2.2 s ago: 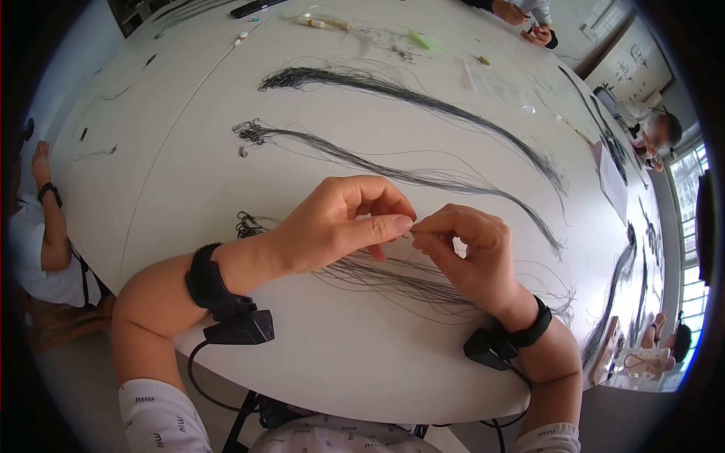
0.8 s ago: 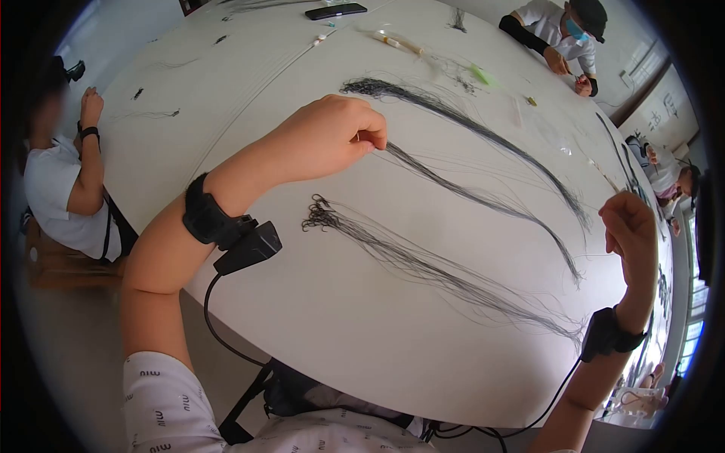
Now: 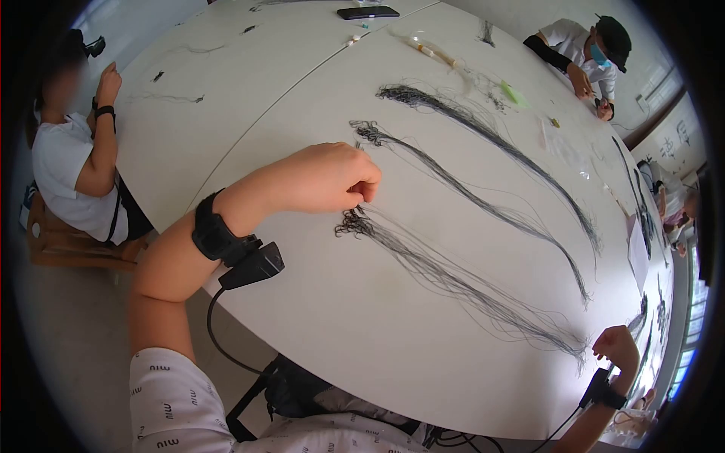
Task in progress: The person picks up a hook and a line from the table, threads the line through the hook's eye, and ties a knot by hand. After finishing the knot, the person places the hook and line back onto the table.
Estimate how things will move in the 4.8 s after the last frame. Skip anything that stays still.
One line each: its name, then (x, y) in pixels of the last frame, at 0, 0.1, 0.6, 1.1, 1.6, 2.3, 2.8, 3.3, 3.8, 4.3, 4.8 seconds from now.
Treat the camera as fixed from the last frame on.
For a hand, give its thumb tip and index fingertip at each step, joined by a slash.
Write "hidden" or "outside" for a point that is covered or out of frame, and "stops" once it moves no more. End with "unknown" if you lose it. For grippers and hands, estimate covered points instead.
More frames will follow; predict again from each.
fishing hook with thin black line: hidden hidden hidden hidden (386, 137) (385, 85) (495, 272) (482, 252) (428, 188) (431, 185) (426, 183)
slim bundle of hooked black lines: (464, 191) (464, 191) (464, 191) (464, 191) (464, 191) (464, 191) (464, 191) (464, 191) (464, 191) (464, 191) (493, 215)
left hand: (352, 196)/(356, 196) (351, 196)/(355, 196) (351, 168)/(354, 166) (382, 140)/(383, 133) (378, 138)/(377, 134) (376, 93)/(378, 87) (486, 276)/(484, 268) (472, 257)/(473, 249) (411, 185)/(412, 178) (419, 181)/(421, 176) (414, 181)/(414, 176)
right hand: (597, 341)/(597, 342) (598, 344)/(599, 345) (599, 311)/(596, 314) (541, 276)/(542, 279) (546, 242)/(544, 248) (546, 244)/(544, 250) (520, 314)/(527, 215) (528, 278)/(539, 214) (603, 265)/(607, 261) (588, 286)/(595, 272) (585, 282)/(584, 279)

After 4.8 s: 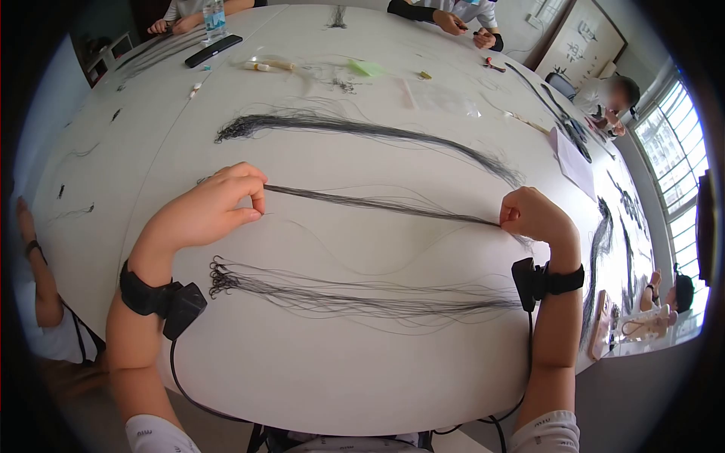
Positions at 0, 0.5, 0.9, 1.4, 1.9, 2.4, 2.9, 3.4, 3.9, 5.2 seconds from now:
fishing hook with thin black line: (264, 214) (259, 207) (262, 198) (357, 264) (364, 248) (359, 251) (366, 260) (363, 263) (363, 256) (371, 256)
left hand: (253, 218)/(249, 213) (248, 210)/(243, 207) (254, 203)/(250, 198) (350, 275)/(351, 266) (354, 253)/(358, 243) (352, 254)/(355, 250) (360, 263)/(359, 244) (357, 264)/(353, 244) (358, 254)/(351, 243) (356, 251)/(358, 249)
right hand: (511, 226)/(509, 223) (529, 220)/(526, 215) (540, 230)/(541, 215) (394, 269)/(376, 234) (383, 251)/(383, 257) (388, 250)/(385, 226) (378, 261)/(377, 264) (384, 262)/(381, 263) (380, 262)/(374, 251) (382, 254)/(379, 264)

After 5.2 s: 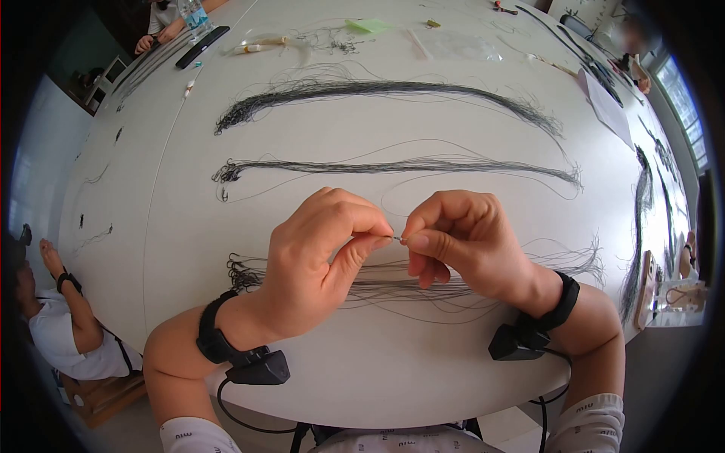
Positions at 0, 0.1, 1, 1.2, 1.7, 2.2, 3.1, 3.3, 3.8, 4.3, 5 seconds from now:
fishing hook with thin black line: (397, 238) (397, 238) (393, 241) (393, 243) (389, 236) (393, 238) (390, 244) (343, 204) (230, 200) (246, 246) (245, 249)
left hand: (378, 234)/(379, 232) (376, 232)/(379, 232) (379, 236)/(380, 233) (383, 237)/(382, 237) (377, 232)/(373, 230) (379, 237)/(377, 233) (379, 247)/(385, 231) (322, 204)/(333, 197) (215, 207)/(219, 201) (224, 256)/(225, 250) (225, 255)/(224, 252)
right hand: (411, 234)/(409, 245) (412, 235)/(410, 246) (403, 245)/(400, 246) (406, 245)/(403, 253) (405, 245)/(399, 250) (403, 254)/(398, 245) (416, 245)/(412, 241) (470, 213)/(469, 210) (582, 155)/(584, 160) (611, 216)/(612, 215) (608, 248)/(610, 239)

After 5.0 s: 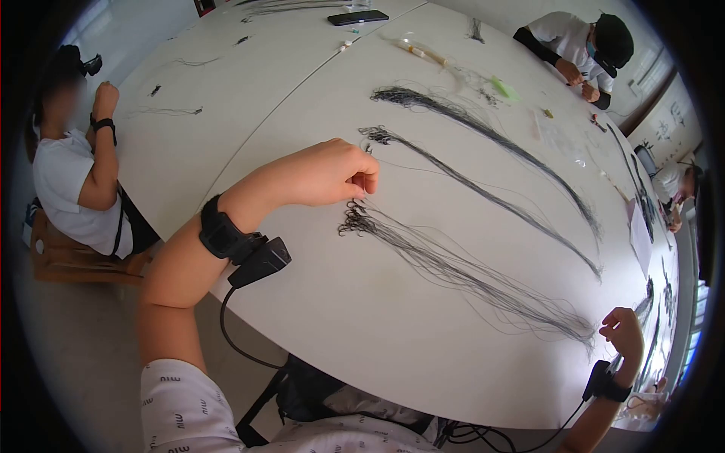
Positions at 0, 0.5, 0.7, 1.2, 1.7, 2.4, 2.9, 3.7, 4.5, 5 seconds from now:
fishing hook with thin black line: (365, 200) (417, 205) (428, 221) (361, 206) (358, 204) hidden hidden hidden hidden hidden
fishing hook with thin black line: hidden hidden hidden hidden hidden hidden hidden (368, 144) (353, 77) (503, 281)
left hand: (360, 194)/(360, 190) (410, 200)/(404, 192) (414, 213)/(414, 206) (364, 192)/(365, 193) (347, 144)/(348, 141) (364, 120)/(364, 117) (361, 128)/(360, 125) (365, 141)/(359, 138) (356, 81)/(352, 75) (470, 276)/(484, 275)
right hand: (603, 334)/(607, 328) (548, 295)/(552, 295) (510, 285)/(514, 285) (528, 267)/(531, 265) (526, 283)/(527, 280) (525, 282)/(528, 280) (525, 283)/(528, 281) (525, 283)/(528, 281) (525, 282)/(528, 280) (511, 306)/(516, 224)

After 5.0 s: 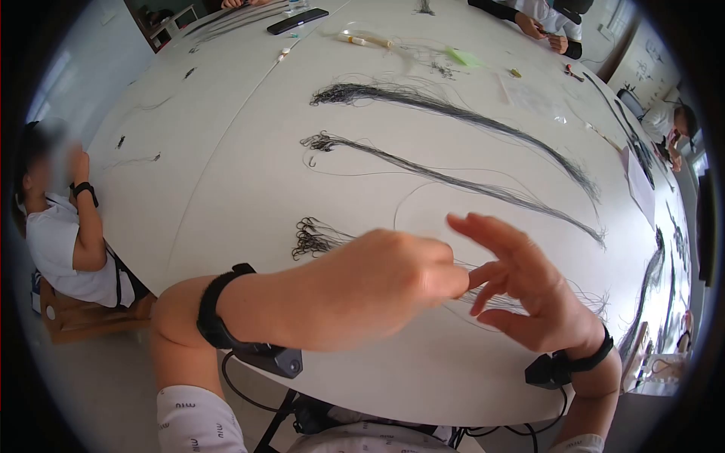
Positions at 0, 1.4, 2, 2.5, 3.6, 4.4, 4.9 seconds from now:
fishing hook with thin black line: (467, 290) (350, 148) (307, 67) (432, 176) (472, 235) stops
left hand: (425, 290)/(442, 287) (343, 150)/(343, 149) (308, 62)/(308, 38) (426, 177)/(429, 176) (463, 234)/(475, 214) (473, 234)/(469, 222) (467, 234)/(469, 220)
right hand: (486, 313)/(474, 220) (614, 258)/(617, 259) (561, 235)/(564, 213) (524, 210)/(516, 182) (484, 239)/(480, 241) (482, 241)/(478, 243) (477, 243)/(474, 242)

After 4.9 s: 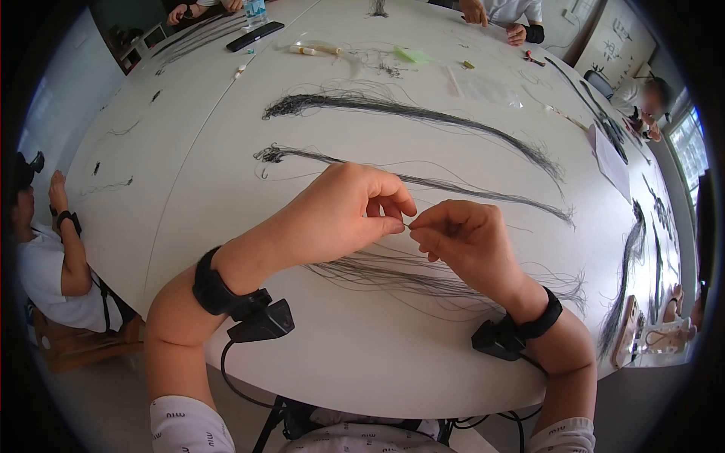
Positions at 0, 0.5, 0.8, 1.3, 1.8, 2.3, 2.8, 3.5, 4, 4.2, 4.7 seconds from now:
fishing hook with thin black line: (407, 226) (408, 235) (410, 239) (413, 222) (419, 217) (424, 220) (424, 217) (421, 231) (388, 184) (333, 136) (275, 162)
left hand: (403, 226)/(405, 213) (399, 239)/(398, 236) (403, 238)/(396, 247) (406, 214)/(400, 230) (408, 219)/(416, 213) (409, 221)/(412, 219) (408, 219)/(415, 211) (411, 235)/(415, 226) (374, 190)/(385, 179) (318, 137)/(327, 132) (273, 157)/(275, 158)
right hand: (418, 234)/(416, 233) (421, 238)/(420, 237) (420, 241)/(420, 241) (427, 228)/(423, 233) (433, 221)/(424, 230) (441, 226)/(433, 234) (434, 236)/(425, 224) (432, 237)/(428, 234) (482, 198)/(484, 198) (541, 163)/(543, 168) (673, 166)/(664, 177)

